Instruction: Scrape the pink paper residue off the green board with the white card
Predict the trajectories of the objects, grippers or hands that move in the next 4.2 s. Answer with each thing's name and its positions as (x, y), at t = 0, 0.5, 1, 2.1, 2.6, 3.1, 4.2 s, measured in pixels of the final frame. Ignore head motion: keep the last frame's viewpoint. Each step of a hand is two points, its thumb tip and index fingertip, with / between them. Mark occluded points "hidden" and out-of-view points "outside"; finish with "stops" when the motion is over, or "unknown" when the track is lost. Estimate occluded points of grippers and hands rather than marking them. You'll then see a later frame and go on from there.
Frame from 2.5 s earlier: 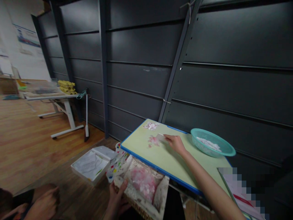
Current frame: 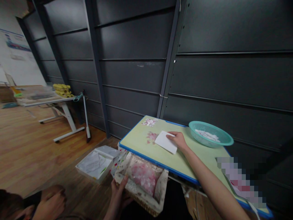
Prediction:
white plastic scraper card: (166, 142) (165, 141) (166, 142) (165, 147) (162, 144) (162, 145) (158, 148)
right hand: (167, 136)/(166, 134) (167, 135)/(165, 134) (167, 136)/(165, 135) (164, 141)/(165, 140) (162, 138)/(163, 137) (161, 137)/(160, 137) (158, 142)/(159, 141)

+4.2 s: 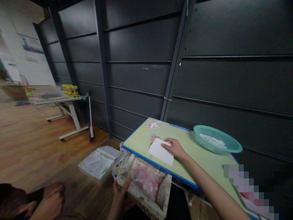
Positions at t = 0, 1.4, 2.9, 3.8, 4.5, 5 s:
white plastic scraper card: (161, 151) (165, 142) (172, 143) (162, 145) (161, 148) (167, 150)
right hand: (161, 145)/(162, 144) (166, 136)/(165, 135) (172, 138)/(171, 137) (163, 138)/(162, 137) (161, 142)/(164, 143) (166, 144)/(171, 143)

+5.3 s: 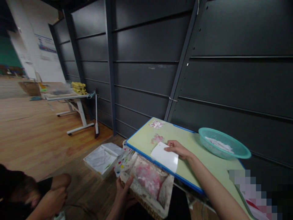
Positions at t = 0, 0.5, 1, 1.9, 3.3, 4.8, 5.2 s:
white plastic scraper card: (165, 157) (163, 150) (168, 142) (173, 144) (171, 143) (172, 146) (171, 143)
right hand: (164, 150)/(171, 149) (162, 144)/(167, 144) (171, 134)/(171, 136) (174, 136)/(174, 137) stops

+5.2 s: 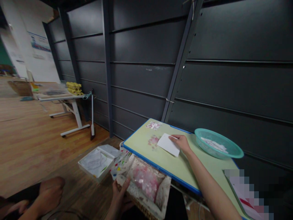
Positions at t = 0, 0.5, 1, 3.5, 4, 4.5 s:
white plastic scraper card: (168, 144) (168, 146) (166, 145) (166, 153) (164, 145) (161, 145)
right hand: (169, 137)/(169, 138) (168, 138)/(167, 140) (167, 137)/(166, 139) (166, 147)/(171, 147) (165, 137)/(166, 139) (163, 137)/(163, 139)

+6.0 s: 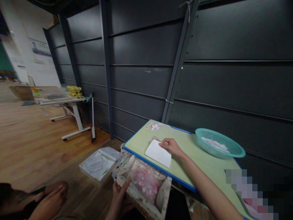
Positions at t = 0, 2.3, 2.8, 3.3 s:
white plastic scraper card: (158, 153) (171, 145) (172, 143) (171, 146)
right hand: (158, 145)/(162, 147) (173, 137)/(173, 140) (173, 136)/(173, 137) (171, 138)/(171, 140)

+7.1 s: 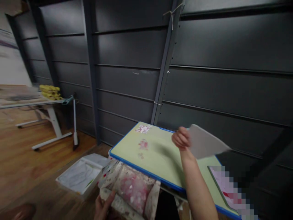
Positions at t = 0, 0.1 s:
white plastic scraper card: (206, 142) (242, 159)
right hand: (182, 129)/(178, 139) (198, 134)/(189, 145)

